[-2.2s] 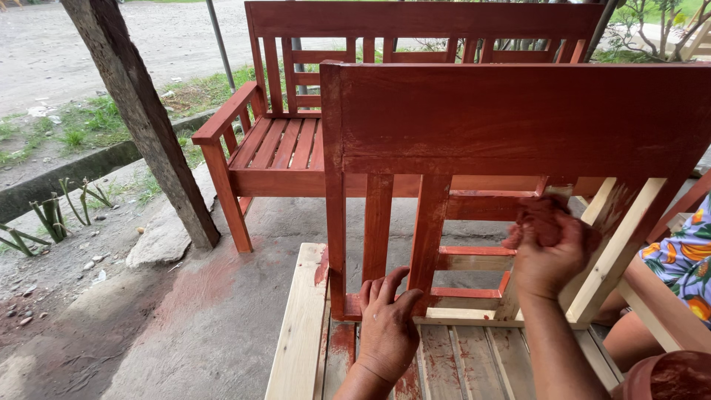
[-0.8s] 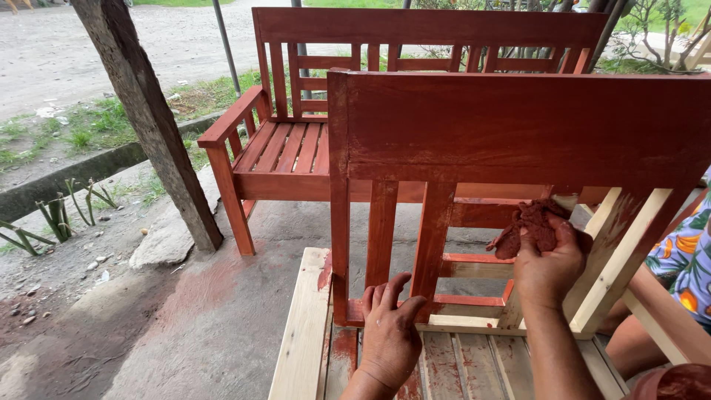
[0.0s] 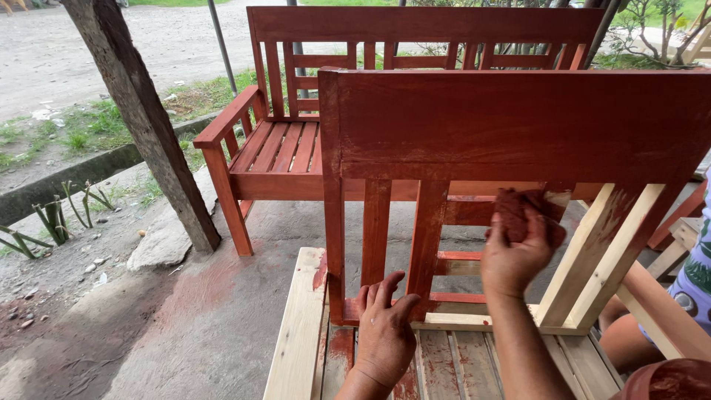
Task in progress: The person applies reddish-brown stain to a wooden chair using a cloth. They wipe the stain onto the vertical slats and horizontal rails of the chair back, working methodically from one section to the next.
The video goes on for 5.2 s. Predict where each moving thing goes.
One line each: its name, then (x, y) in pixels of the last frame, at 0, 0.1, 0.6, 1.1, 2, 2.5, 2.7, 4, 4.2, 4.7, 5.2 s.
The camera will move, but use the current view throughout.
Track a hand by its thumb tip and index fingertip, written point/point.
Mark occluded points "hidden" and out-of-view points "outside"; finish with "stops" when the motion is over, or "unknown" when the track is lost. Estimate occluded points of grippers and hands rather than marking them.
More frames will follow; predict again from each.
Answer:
stain-soaked reddish-brown cloth: (519, 214) (496, 213) (449, 209) (449, 215) (396, 219) (373, 204) (373, 241) (364, 238) (366, 203) (337, 166) (467, 153)
left hand: (400, 319)/(419, 301) (399, 321)/(418, 303) (399, 311)/(416, 296) (400, 313)/(416, 299) (374, 292)/(374, 258) (365, 295)/(365, 256) (356, 289)/(357, 254) (359, 289)/(362, 257) (358, 292)/(364, 257) (365, 296)/(373, 261) (365, 300)/(377, 264)
right hand: (498, 213)/(519, 201) (477, 216)/(495, 202) (434, 220)/(449, 200) (442, 239)/(444, 213) (404, 237)/(401, 204) (386, 226)/(374, 194) (377, 259)/(370, 233) (367, 251)/(361, 227) (371, 218)/(365, 189) (344, 182)/(332, 148) (473, 166)/(485, 130)

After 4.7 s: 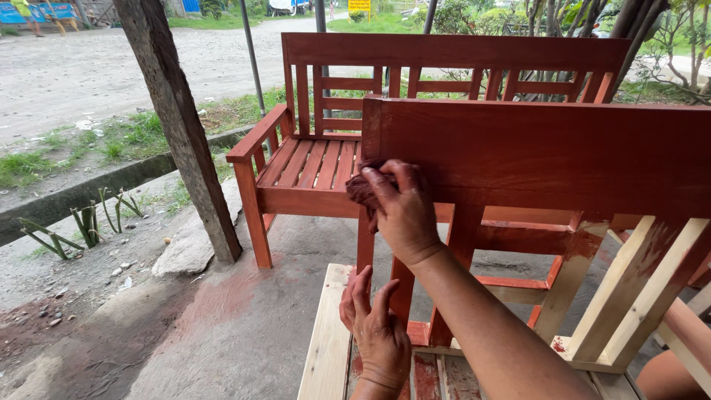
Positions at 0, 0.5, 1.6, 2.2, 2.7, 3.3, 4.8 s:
stain-soaked reddish-brown cloth: (367, 187) (497, 178) (387, 137) (342, 187) (363, 212) (456, 223) (589, 230)
left hand: (388, 317)/(398, 282) (388, 321)/(402, 286) (393, 320)/(405, 286) (401, 304)/(401, 284) (400, 303)/(403, 284) (390, 323)/(404, 288) (410, 335)/(429, 304)
right hand: (372, 202)/(364, 169) (502, 192)/(516, 157) (386, 158)/(392, 122) (353, 198)/(337, 179) (371, 226)/(360, 196) (453, 237)/(465, 207) (571, 243)/(607, 218)

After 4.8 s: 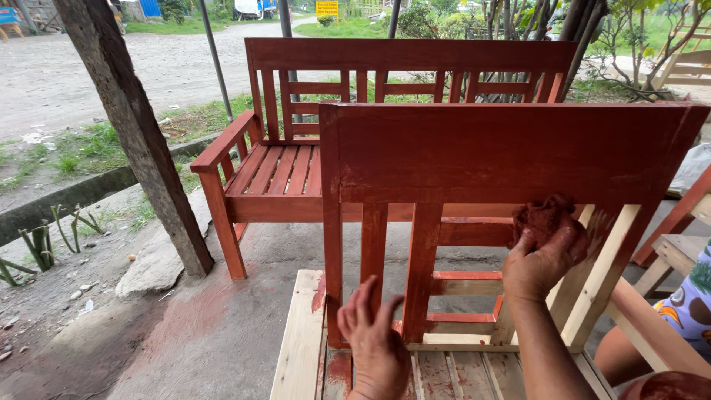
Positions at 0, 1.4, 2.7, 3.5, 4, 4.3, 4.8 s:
stain-soaked reddish-brown cloth: (544, 220) (549, 216) (534, 237) (470, 233) (480, 240) (522, 245) (521, 251)
left hand: (385, 333)/(402, 301) (410, 342)/(431, 312) (414, 348)/(434, 321) (410, 344)/(427, 316) stops
right hand: (529, 233)/(559, 208) (541, 218)/(559, 198) (520, 242)/(523, 221) (456, 241)/(472, 225) (481, 243)/(492, 225) (523, 241)/(543, 224) (521, 254)/(545, 236)

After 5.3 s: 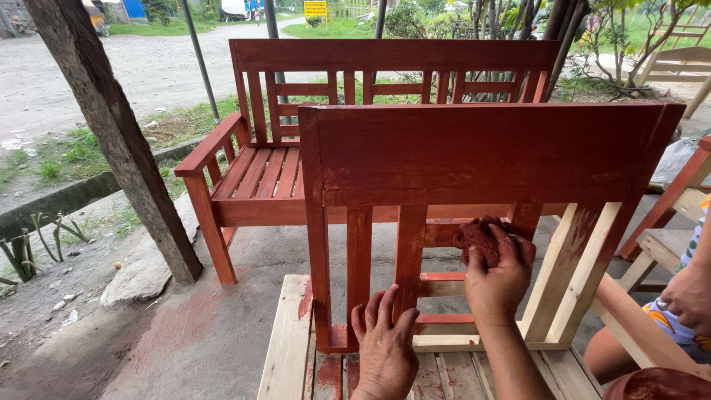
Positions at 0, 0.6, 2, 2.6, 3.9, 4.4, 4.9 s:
stain-soaked reddish-brown cloth: (480, 239) (499, 259) (406, 273) (423, 347) (485, 290) (429, 298) (496, 297)
left hand: (398, 338)/(415, 316) (401, 338)/(415, 315) (391, 327)/(396, 308) (381, 326)/(392, 310) (405, 329)/(413, 318) (402, 329)/(410, 317) (401, 334)/(410, 321)
right hand: (474, 246)/(492, 226) (496, 264)/(512, 244) (414, 292)/(408, 260) (408, 369)/(402, 346) (475, 288)/(502, 282) (424, 306)/(440, 290) (490, 294)/(510, 289)

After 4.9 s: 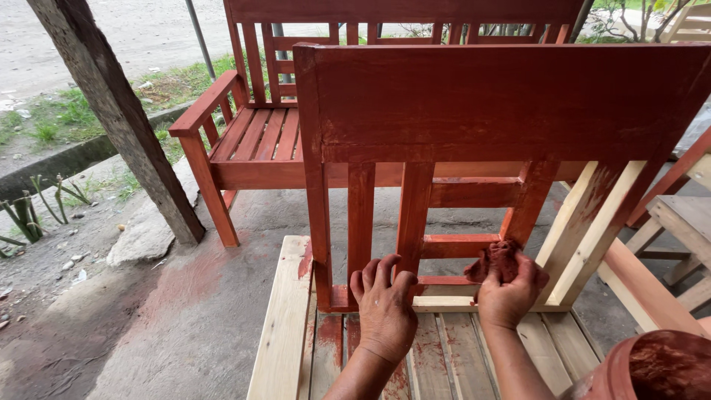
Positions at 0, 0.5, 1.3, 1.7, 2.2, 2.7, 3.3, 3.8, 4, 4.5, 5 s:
stain-soaked reddish-brown cloth: (498, 262) (503, 261) (509, 255) (447, 259) (419, 254) (438, 260) (427, 257) (422, 260) (425, 262) (423, 260) (498, 264)
right hand: (492, 259)/(513, 254) (497, 264)/(531, 251) (501, 250)/(519, 249) (434, 261)/(447, 255) (415, 272)/(418, 255) (441, 274)/(448, 243) (423, 280)/(426, 246) (422, 280)/(428, 245) (421, 283)/(423, 250) (422, 275)/(421, 246) (499, 260)/(517, 249)

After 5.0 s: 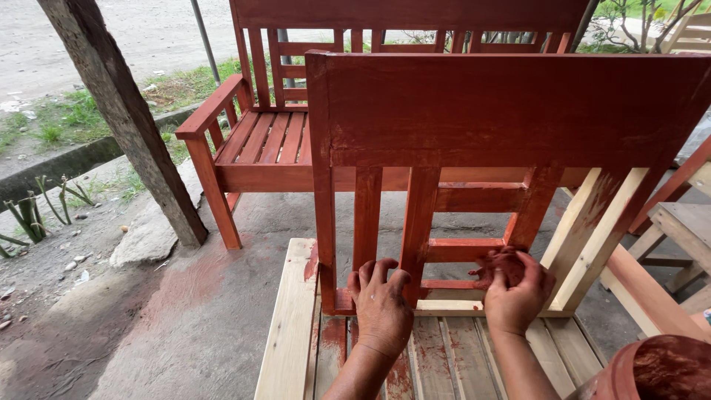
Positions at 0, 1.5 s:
stain-soaked reddish-brown cloth: (501, 269) (448, 264)
right hand: (502, 265)/(521, 254) (443, 272)/(448, 250)

